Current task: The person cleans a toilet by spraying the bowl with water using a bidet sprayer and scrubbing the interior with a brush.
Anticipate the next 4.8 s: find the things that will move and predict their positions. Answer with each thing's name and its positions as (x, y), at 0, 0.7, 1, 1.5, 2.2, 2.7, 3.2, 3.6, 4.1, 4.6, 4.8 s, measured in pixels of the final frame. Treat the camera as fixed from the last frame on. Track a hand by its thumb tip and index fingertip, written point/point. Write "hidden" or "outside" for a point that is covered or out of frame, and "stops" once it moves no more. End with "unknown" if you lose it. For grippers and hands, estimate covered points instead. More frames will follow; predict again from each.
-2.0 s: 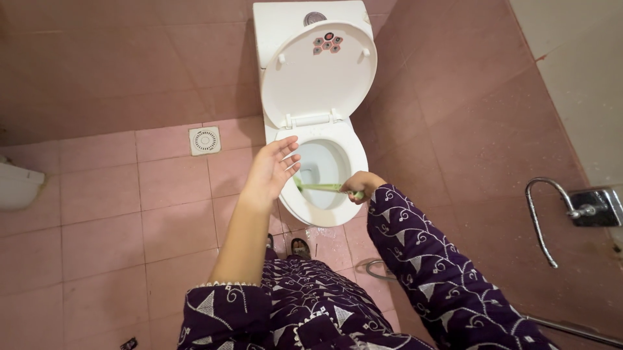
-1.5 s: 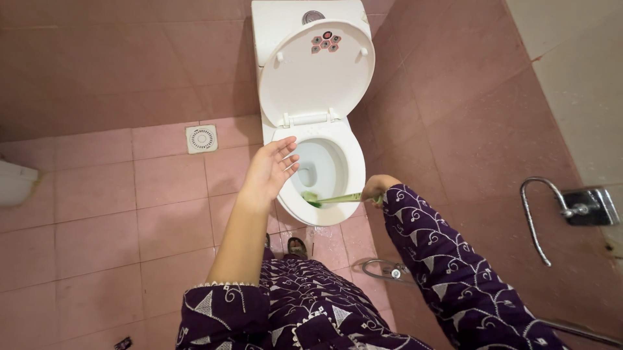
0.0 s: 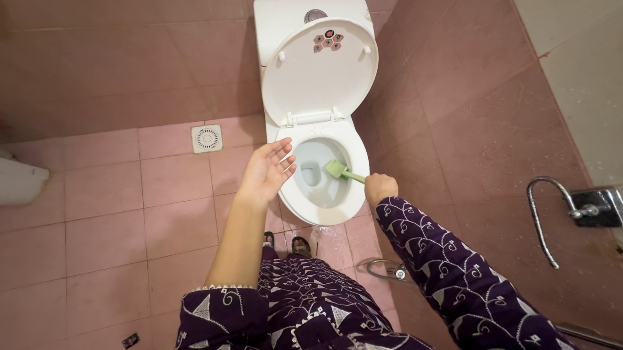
green toilet brush: (350, 175) (331, 196) (345, 186) (325, 195) (326, 191) (323, 185) (322, 166) (323, 184) (331, 156) (321, 183) (323, 159)
left hand: (278, 143)/(288, 141) (277, 143)/(287, 141) (279, 143)/(289, 142) (280, 145)/(290, 143) (274, 143)/(285, 142) (272, 140)/(282, 139) (268, 142)/(279, 140) (267, 142)/(278, 140) (263, 144)/(274, 141) stops
right hand: (372, 186)/(373, 189) (349, 197)/(356, 196) (363, 189)/(364, 191) (342, 200)/(348, 202) (343, 191)/(349, 194) (335, 185)/(337, 190) (332, 173)/(333, 177) (335, 181)/(335, 185) (341, 160)/(341, 164) (333, 180)/(334, 184) (334, 160)/(335, 163)

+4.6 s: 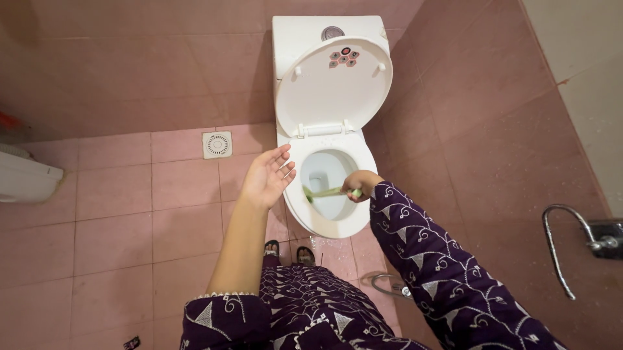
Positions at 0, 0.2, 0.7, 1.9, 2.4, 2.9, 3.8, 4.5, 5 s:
green toilet brush: (331, 192) (334, 168) (328, 180) (324, 177) (338, 207) (335, 197) (348, 214) (340, 210) (355, 204)
left hand: (278, 150)/(288, 148) (275, 150)/(285, 147) (273, 150)/(284, 147) (281, 152)/(292, 150) (280, 153)/(292, 150) (284, 157)/(295, 154) (299, 165)/(309, 162) stops
right hand: (344, 190)/(344, 194) (345, 170)/(346, 173) (338, 177)/(339, 179) (332, 182)/(331, 186) (353, 208)/(358, 210) (348, 198)/(350, 203) (366, 207)/(370, 210) (361, 212)/(366, 217) (374, 202)/(374, 203)

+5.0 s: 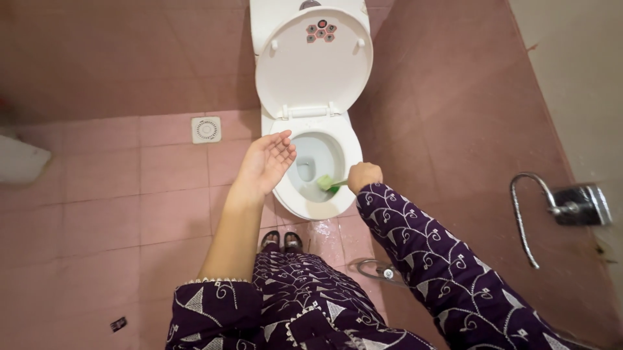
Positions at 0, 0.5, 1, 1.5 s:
green toilet brush: (340, 184) (333, 188) (342, 167) (340, 168)
left hand: (277, 135)/(288, 134) (266, 137)/(278, 137) (263, 137)/(275, 136) (251, 138)/(265, 136)
right hand: (358, 181)/(358, 182) (348, 176)/(349, 177) (359, 176)/(359, 175) (357, 170)/(358, 168)

